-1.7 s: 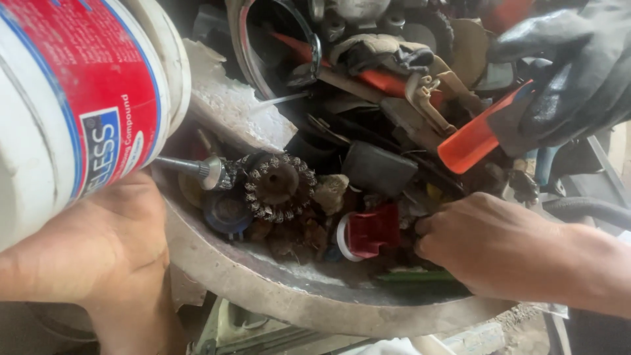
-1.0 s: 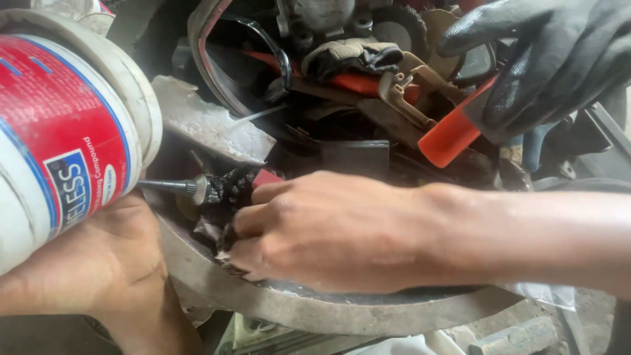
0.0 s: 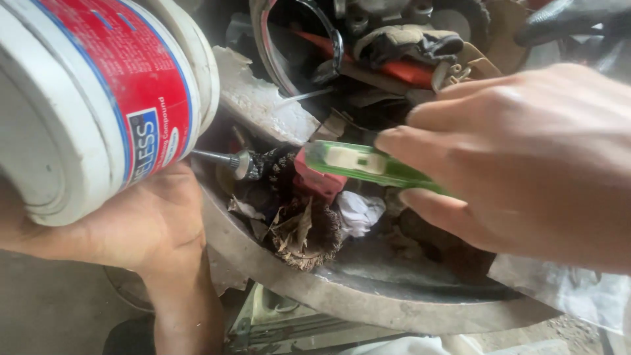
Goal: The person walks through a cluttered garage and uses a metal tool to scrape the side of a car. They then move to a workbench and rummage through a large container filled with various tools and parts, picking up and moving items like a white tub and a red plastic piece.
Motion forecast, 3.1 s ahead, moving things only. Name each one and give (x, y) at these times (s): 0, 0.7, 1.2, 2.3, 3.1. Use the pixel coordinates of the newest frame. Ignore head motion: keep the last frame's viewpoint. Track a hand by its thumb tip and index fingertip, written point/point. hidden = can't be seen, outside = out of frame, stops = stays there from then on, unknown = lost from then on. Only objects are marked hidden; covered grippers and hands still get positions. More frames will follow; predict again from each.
white tub with red label: (104, 104) (125, 101) (122, 102) (119, 94) (89, 93)
green utility knife: (370, 165) (310, 133) (310, 133) hidden hidden
small clear plastic bag: (562, 288) (527, 249) (338, 116) hidden hidden
curved chrome and black trim strip: hidden (598, 335) (598, 335) (439, 141) (434, 155)
left hand: outside/(38, 97) (18, 228)/(71, 108) (30, 225)/(76, 109) (33, 193)/(68, 87) outside/(25, 76)
right hand: (423, 203)/(387, 145) (527, 237)/(487, 221) (481, 221)/(471, 183) (512, 179)/(477, 149) (485, 186)/(476, 162)

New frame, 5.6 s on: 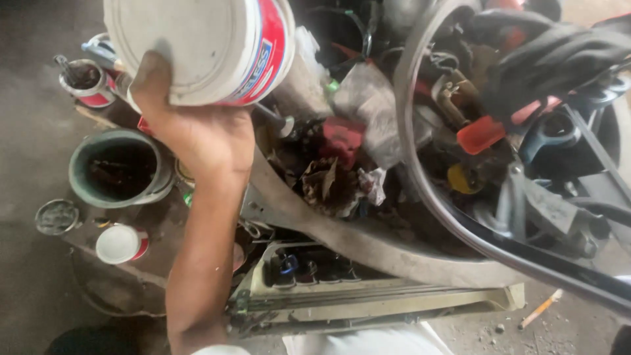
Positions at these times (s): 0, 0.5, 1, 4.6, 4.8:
white tub with red label: (202, 47) (209, 26) (198, 21) hidden (213, 29)
curved chrome and black trim strip: hidden (392, 70) (391, 49) outside outside
long orange plastic channel: (503, 124) (503, 124) (503, 124) (624, 40) (597, 41)
flat worn metal bar: hidden hidden hidden (619, 88) outside
left hand: (152, 69)/(166, 20) (160, 60)/(175, 15) (151, 54)/(163, 10) unknown

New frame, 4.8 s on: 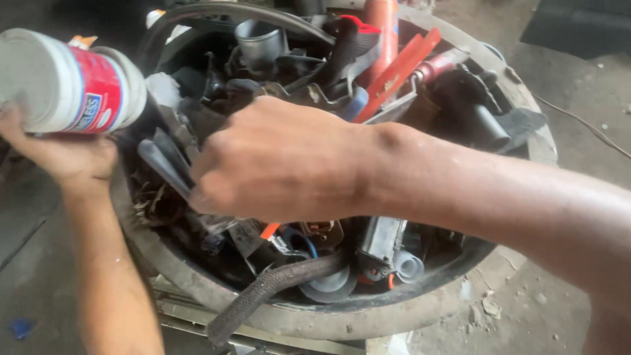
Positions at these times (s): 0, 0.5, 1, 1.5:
long orange plastic channel: (380, 94) (367, 139) (357, 129) (311, 105)
flat worn metal bar: (389, 110) (300, 220) (290, 189) (185, 125)
right hand: (228, 203)/(250, 199) (343, 214)/(336, 174) (360, 151)/(305, 149) (253, 123)/(226, 106)

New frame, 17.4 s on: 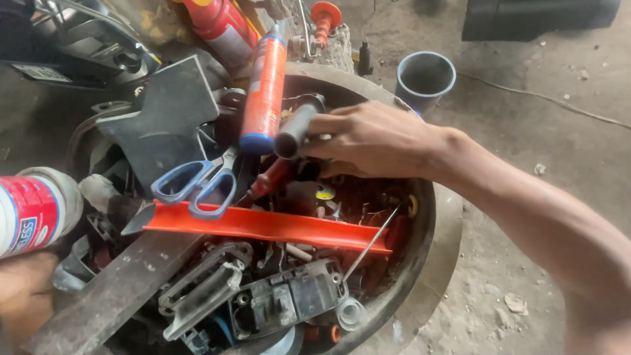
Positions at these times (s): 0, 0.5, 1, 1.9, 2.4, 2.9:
white tub with red label: hidden hidden (13, 216) (22, 209) (29, 206) (35, 202)
short grey pipe: (298, 128) (287, 113) stops
right hand: (331, 178)/(294, 159) (311, 165)/(332, 138) (313, 170)/(366, 181) (316, 157)/(354, 143) (313, 149)/(351, 120) (314, 155)/(339, 108)

